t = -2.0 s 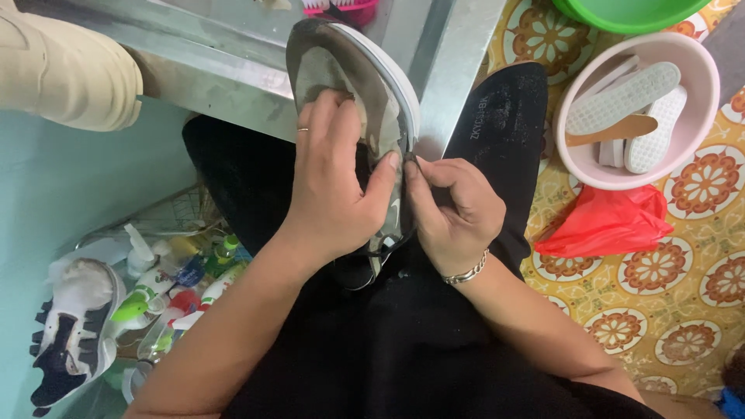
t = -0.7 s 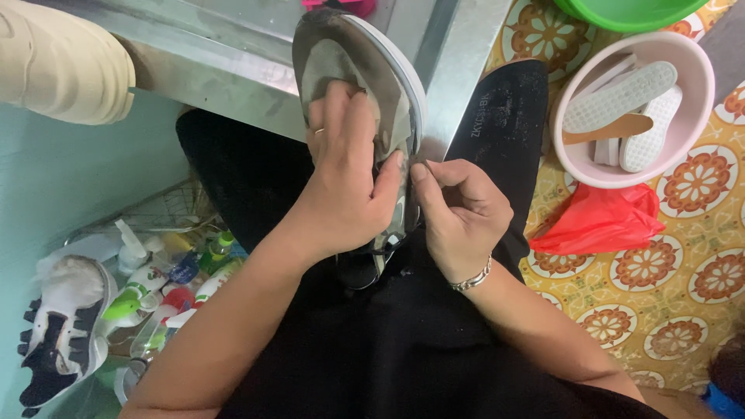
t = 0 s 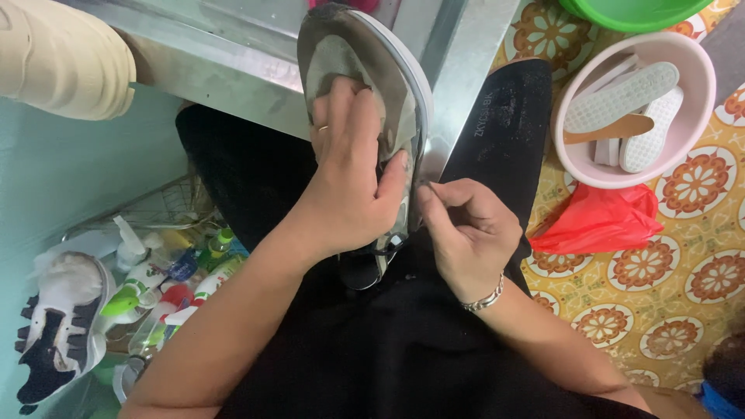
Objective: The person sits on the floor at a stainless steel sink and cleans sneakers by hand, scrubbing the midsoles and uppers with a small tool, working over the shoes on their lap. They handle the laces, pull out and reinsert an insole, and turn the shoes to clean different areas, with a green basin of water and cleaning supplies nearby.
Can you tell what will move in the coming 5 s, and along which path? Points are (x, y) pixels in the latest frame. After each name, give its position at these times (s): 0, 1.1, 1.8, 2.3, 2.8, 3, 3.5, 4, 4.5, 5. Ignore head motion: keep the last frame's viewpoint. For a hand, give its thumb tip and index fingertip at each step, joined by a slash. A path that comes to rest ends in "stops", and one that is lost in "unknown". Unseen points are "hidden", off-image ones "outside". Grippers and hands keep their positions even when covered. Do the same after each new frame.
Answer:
grey and white sneaker: (372, 128) (364, 153) (349, 166) (344, 185) (347, 171) (337, 166) (355, 180) (305, 157) (289, 103) (252, 109)
black shoelace: hidden hidden hidden (361, 217) hidden hidden hidden (313, 187) (293, 118) (252, 114)
small scrubbing tool: (424, 184) (478, 9) hidden hidden hidden hidden hidden hidden hidden hidden
left hand: (399, 161)/(381, 100) (400, 140)/(372, 106) (321, 135)/(370, 137) (265, 204)/(295, 241) (358, 200)/(355, 175) (367, 187)/(322, 164) (368, 175)/(322, 174) (326, 103)/(266, 102) (284, 49)/(267, 37) (284, 214)/(273, 200)
right hand: (426, 191)/(431, 191) (475, 27)/outside (387, 136)/(385, 97) (398, 147)/(380, 108) (393, 151)/(383, 113) (377, 169)/(376, 114) (409, 159)/(394, 114) (557, 239)/(570, 210) (588, 273)/(594, 254) (359, 201)/(347, 158)

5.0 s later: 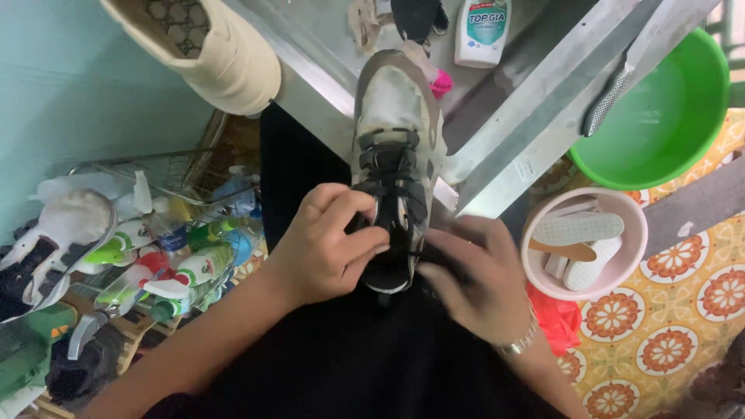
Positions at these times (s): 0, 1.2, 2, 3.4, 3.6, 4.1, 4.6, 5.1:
grey and white sneaker: (393, 169) (403, 213) (402, 224) (421, 218) (417, 214) (412, 216) (416, 215) (405, 219)
black shoelace: (391, 172) (402, 228) (400, 242) (418, 223) (419, 218) (423, 220) (413, 219) (390, 249)
left hand: (381, 252)/(382, 239) (412, 286)/(413, 279) (393, 296)/(396, 297) (381, 280)/(388, 245) (381, 276)/(397, 261) (359, 261)/(366, 255) (395, 281)/(386, 295) (243, 330)/(267, 327)
right hand: (434, 261)/(445, 228) (473, 284)/(492, 270) (631, 325)/(582, 332) (405, 281)/(417, 267) (410, 279)/(421, 269) (685, 377)/(607, 368) (423, 278)/(452, 241) (445, 279)/(443, 240)

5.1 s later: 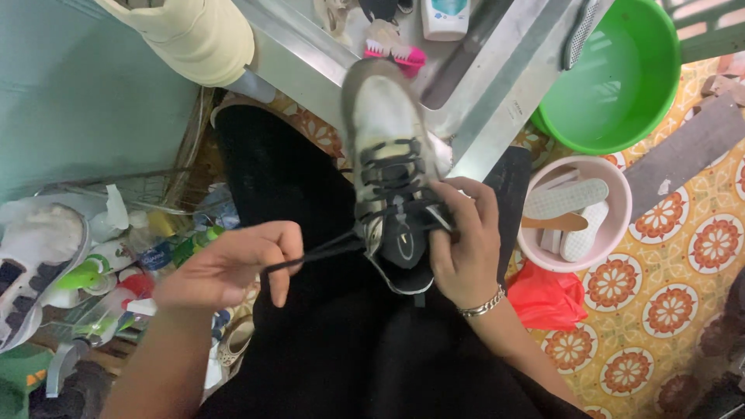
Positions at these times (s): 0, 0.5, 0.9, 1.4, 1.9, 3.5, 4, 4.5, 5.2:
grey and white sneaker: (393, 175) (417, 172) (404, 171) (405, 170) (417, 178) (401, 169) (420, 178) (415, 167) (412, 153)
black shoelace: (384, 192) (409, 180) (401, 171) (404, 168) (432, 192) (390, 176) (381, 185) (410, 165) (407, 153)
left hand: (244, 288)/(268, 295) (132, 204)/(173, 236) (396, 237)/(378, 183) (390, 239)/(389, 194) (387, 240)/(394, 196) (287, 209)/(315, 156) (235, 200)/(201, 156) (371, 242)/(364, 235) (402, 257)/(401, 221)
right hand: (443, 229)/(434, 185) (462, 228)/(457, 191) (430, 222)/(425, 187) (411, 204)/(416, 199) (702, 200)/(621, 245) (438, 222)/(443, 217) (447, 239)/(460, 243) (429, 224)/(438, 206) (429, 172)/(441, 169)

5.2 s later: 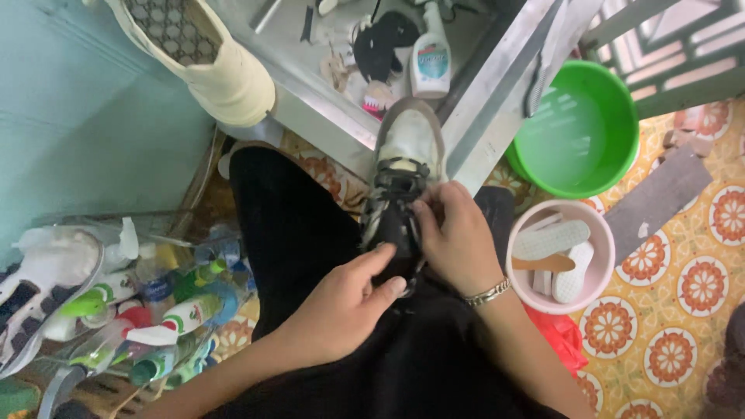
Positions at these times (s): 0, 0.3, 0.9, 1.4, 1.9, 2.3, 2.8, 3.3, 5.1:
grey and white sneaker: (403, 189) (409, 146) (431, 147) (418, 151) (392, 165) (358, 152) (294, 158) (316, 150) (68, 86)
black shoelace: (399, 189) (401, 148) (419, 173) (412, 185) (434, 208) (428, 205) (318, 183) (352, 238) hidden
left hand: (397, 280)/(396, 250) (371, 237)/(385, 219) (363, 205)/(378, 192) (342, 199)/(375, 188) (333, 224)/(359, 202) (305, 223)/(325, 204) (290, 223)/(304, 196) (274, 200)/(292, 183) (5, 141)/(34, 118)
right hand: (419, 205)/(429, 202) (416, 197)/(422, 200) (427, 229)/(431, 229) (448, 226)/(478, 195) (543, 193)/(616, 191) (591, 243)/(558, 271) (436, 278)/(454, 239) (423, 305)/(423, 297) unknown

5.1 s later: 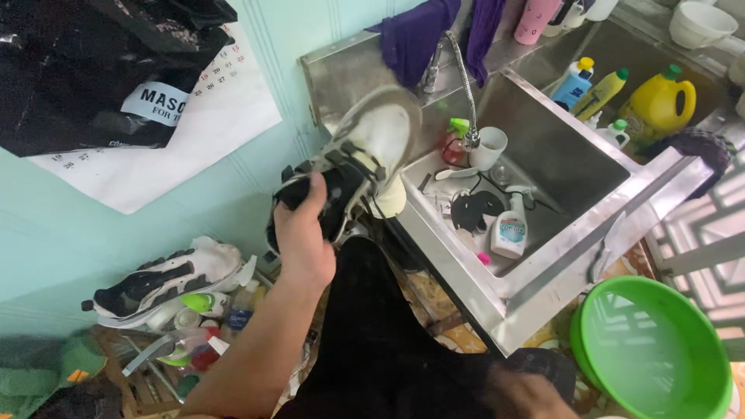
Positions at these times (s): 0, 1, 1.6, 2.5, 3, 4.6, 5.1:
grey and white sneaker: (347, 169) (405, 258) (410, 354) (417, 281) (364, 240) (379, 266) (384, 254)
black shoelace: hidden (470, 294) (562, 309) (441, 277) (436, 294) (533, 323) hidden
left hand: (316, 179)/(322, 176) (408, 298)/(410, 279) (378, 342)/(411, 319) (422, 313)/(416, 285) (364, 255)/(354, 239) (380, 274)/(371, 255) (388, 261)/(389, 237)

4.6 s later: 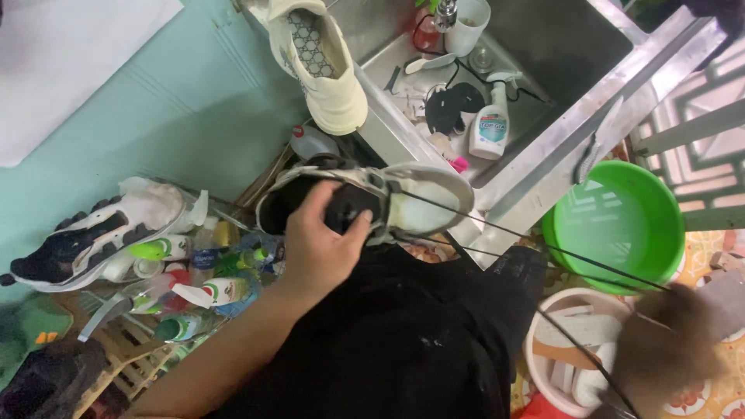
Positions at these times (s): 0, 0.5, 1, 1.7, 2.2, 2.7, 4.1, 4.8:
grey and white sneaker: (367, 204) (372, 187) (454, 186) (460, 167) (460, 167) (440, 180) (456, 216) (446, 214)
black shoelace: (536, 242) hidden hidden (631, 410) (567, 329) (494, 121) (448, 128) (448, 128)
left hand: (369, 212)/(357, 190) (377, 196)/(376, 166) (441, 198)/(459, 170) (520, 351)/(502, 351) (519, 242)/(533, 233) (439, 178)/(430, 162) (444, 263)/(434, 287) (450, 204)/(457, 189)

